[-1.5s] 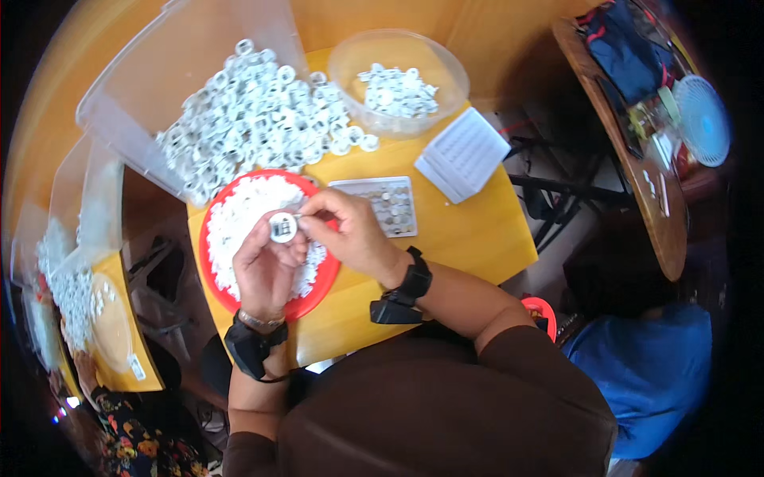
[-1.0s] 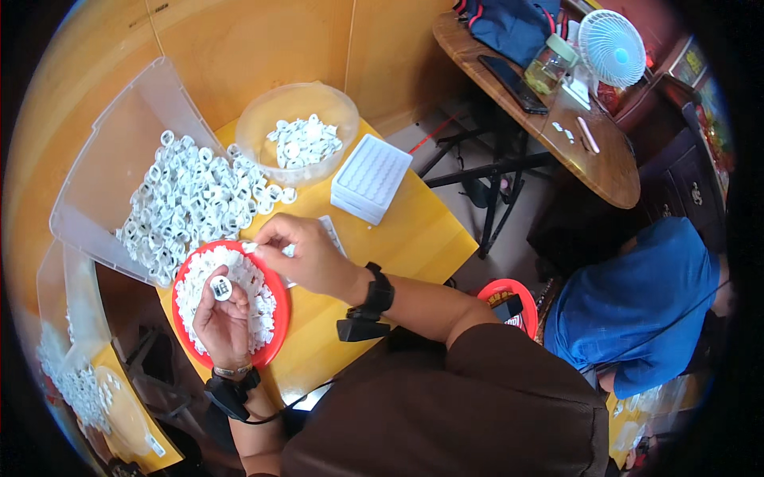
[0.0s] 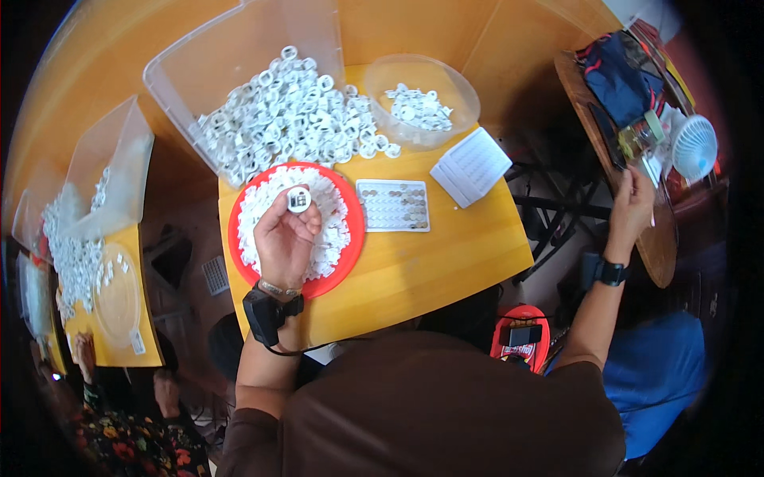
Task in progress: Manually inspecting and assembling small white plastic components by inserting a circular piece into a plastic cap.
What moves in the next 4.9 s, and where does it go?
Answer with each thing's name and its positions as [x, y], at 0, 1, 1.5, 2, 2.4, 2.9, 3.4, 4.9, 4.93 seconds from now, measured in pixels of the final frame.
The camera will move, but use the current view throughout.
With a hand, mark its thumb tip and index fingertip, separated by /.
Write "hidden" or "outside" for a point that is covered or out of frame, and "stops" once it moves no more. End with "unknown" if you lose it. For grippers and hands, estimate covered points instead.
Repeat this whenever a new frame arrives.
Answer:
round white plastic cap: [298, 199] [282, 200] [284, 199] [298, 202] [310, 205] [315, 207] [312, 205] [323, 210] [323, 211]
small white plastic cover: hidden hidden [322, 227] [335, 206] [332, 201] [334, 200] [330, 196] [329, 204] [329, 205]
left hand: [279, 196]/[302, 188] [263, 201]/[282, 191] [264, 199]/[284, 190] [280, 199]/[300, 195] [292, 202]/[311, 198] [297, 203]/[319, 198] [296, 203]/[316, 196] [306, 204]/[325, 197] [307, 204]/[325, 197]
right hand: [629, 172]/[630, 167] [329, 245]/[329, 237] [324, 227]/[329, 224] [335, 203]/[334, 203] [337, 203]/[333, 194] [337, 201]/[333, 196] [340, 197]/[334, 189] [339, 201]/[333, 198] [338, 202]/[333, 199]

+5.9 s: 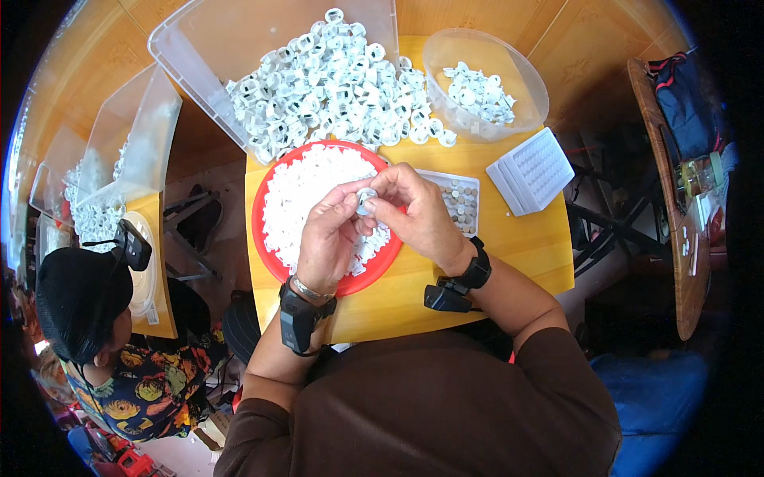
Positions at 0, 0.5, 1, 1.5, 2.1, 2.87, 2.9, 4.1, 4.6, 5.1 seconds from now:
round white plastic cap: [434, 126] [434, 126] [434, 126] [434, 126] [434, 126] [434, 126] [434, 126] [425, 145] [371, 186] [362, 200]
left hand: [350, 195]/[371, 182] [359, 203]/[372, 180] [359, 205]/[370, 184] [359, 212]/[368, 181] [356, 210]/[368, 183] [350, 202]/[363, 182] [350, 202]/[363, 182] unknown
right hand: [373, 205]/[372, 188] [378, 201]/[379, 187] [377, 200]/[381, 193] [371, 201]/[375, 189] [372, 188]/[376, 193] [474, 115]/[475, 101] [467, 119]/[467, 106] [428, 154]/[428, 142] [387, 194]/[382, 179] [380, 209]/[369, 194]

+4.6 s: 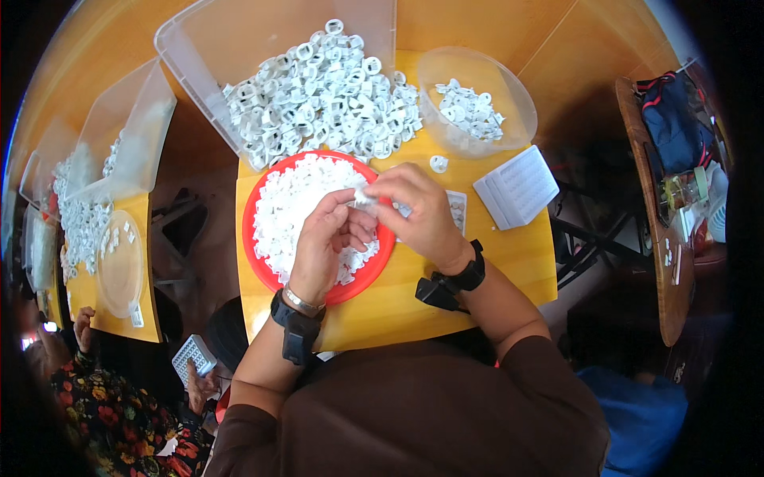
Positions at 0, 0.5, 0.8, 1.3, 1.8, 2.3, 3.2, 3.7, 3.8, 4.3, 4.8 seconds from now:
round white plastic cap: [363, 197] [355, 210] [357, 208] [360, 208] [362, 218] [366, 214] [346, 206] [353, 207] [356, 208] [363, 216] [363, 216]
silver button battery: hidden hidden hidden hidden hidden hidden hidden [374, 199] [368, 206] [363, 217] [363, 217]
right hand: [378, 205]/[374, 191] [370, 220]/[361, 204] [367, 222]/[362, 195] [361, 225]/[376, 197] [360, 239]/[354, 200] [361, 235]/[370, 195] [404, 199]/[407, 200] [384, 201]/[389, 194] [378, 208]/[382, 202] [369, 218]/[377, 212] [371, 222]/[378, 216]

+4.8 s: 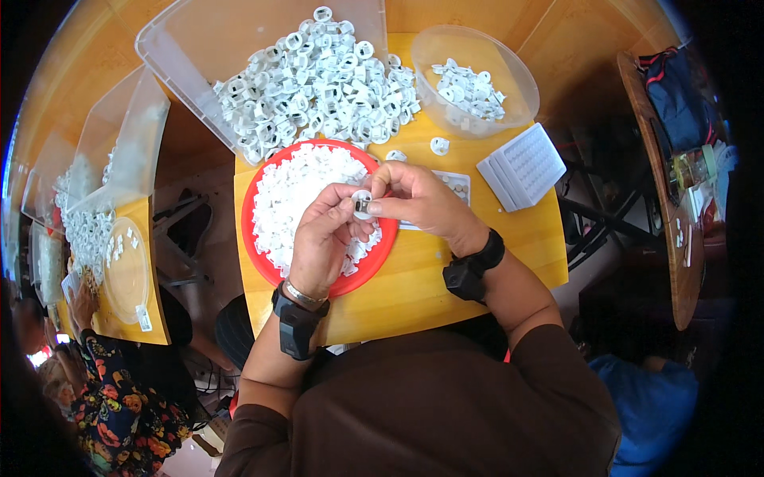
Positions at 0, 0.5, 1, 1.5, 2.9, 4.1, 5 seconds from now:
round white plastic cap: [363, 204] [359, 200] [346, 193] [349, 195] [360, 200] [365, 204] [349, 197]
silver button battery: [363, 205] [359, 201] [346, 195] [349, 196] hidden hidden hidden
silver button battery: hidden hidden hidden [383, 170] [360, 199] [365, 203] [349, 197]
left hand: [347, 200]/[363, 194] [340, 196]/[355, 191] [326, 188]/[345, 187] [329, 190]/[346, 187] [346, 200]/[358, 189] [350, 202]/[364, 195] [331, 193]/[345, 188]
right hand: [372, 210]/[379, 203] [381, 192]/[385, 190] [417, 185]/[417, 179] [391, 178]/[394, 174] [370, 201]/[372, 195] [370, 199]/[374, 194] [370, 191]/[370, 189]

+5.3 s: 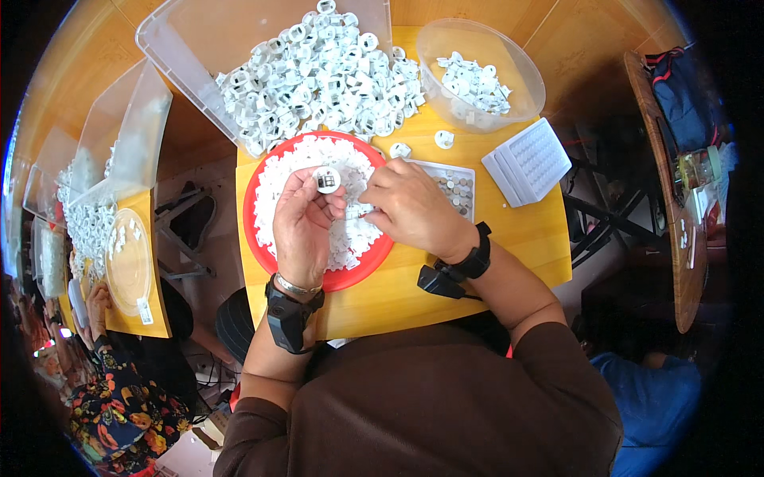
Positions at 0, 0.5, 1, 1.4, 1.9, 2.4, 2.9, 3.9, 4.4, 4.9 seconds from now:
round white plastic cap: [326, 180] [327, 180] [328, 180] [330, 180] [352, 192] [357, 195] [361, 199] [360, 196] [361, 196] [366, 186]
silver button battery: [327, 180] [328, 180] [329, 181] [333, 181] [353, 192] hidden hidden hidden hidden hidden
small white plastic cover: hidden hidden [355, 195] [372, 176] [368, 178] [368, 191] [363, 198] [362, 198] [362, 197] [367, 185]
left hand: [307, 179]/[322, 172] [309, 179]/[324, 173] [308, 179]/[322, 172] [312, 180]/[327, 174] [335, 186]/[350, 181] [342, 187]/[358, 185] [346, 189]/[359, 185] [345, 189]/[356, 184] [346, 190]/[359, 183] [349, 192]/[363, 172]
right hand: [372, 213]/[373, 207] [369, 206]/[374, 206] [369, 197]/[372, 194] [376, 176]/[378, 173] [380, 178]/[369, 168] [380, 186]/[374, 181] [376, 194]/[370, 188] [373, 195]/[370, 187] [370, 196]/[367, 190] [372, 192]/[378, 177]

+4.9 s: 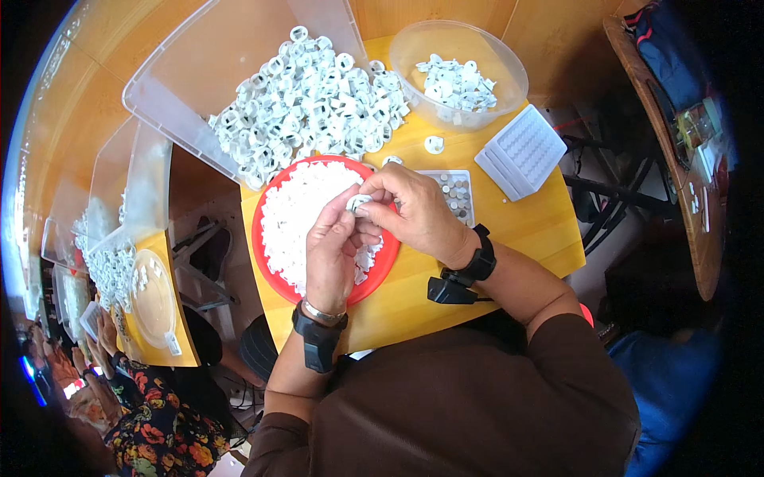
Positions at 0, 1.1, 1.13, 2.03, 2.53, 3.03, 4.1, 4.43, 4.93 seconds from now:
left hand: [345, 212]/[357, 190] [348, 221]/[351, 193] [348, 222]/[351, 193] [349, 224]/[353, 194] [351, 225]/[358, 195] [353, 226]/[362, 197] [351, 220]/[359, 199] [346, 219]/[355, 200] [343, 218]/[352, 197]
right hand: [365, 209]/[369, 194] [370, 201]/[371, 196] [371, 201]/[372, 195] [373, 201]/[378, 194] [370, 206]/[377, 199] [369, 212]/[375, 202] [373, 215]/[374, 210] [367, 215]/[372, 204] [371, 212]/[363, 203]

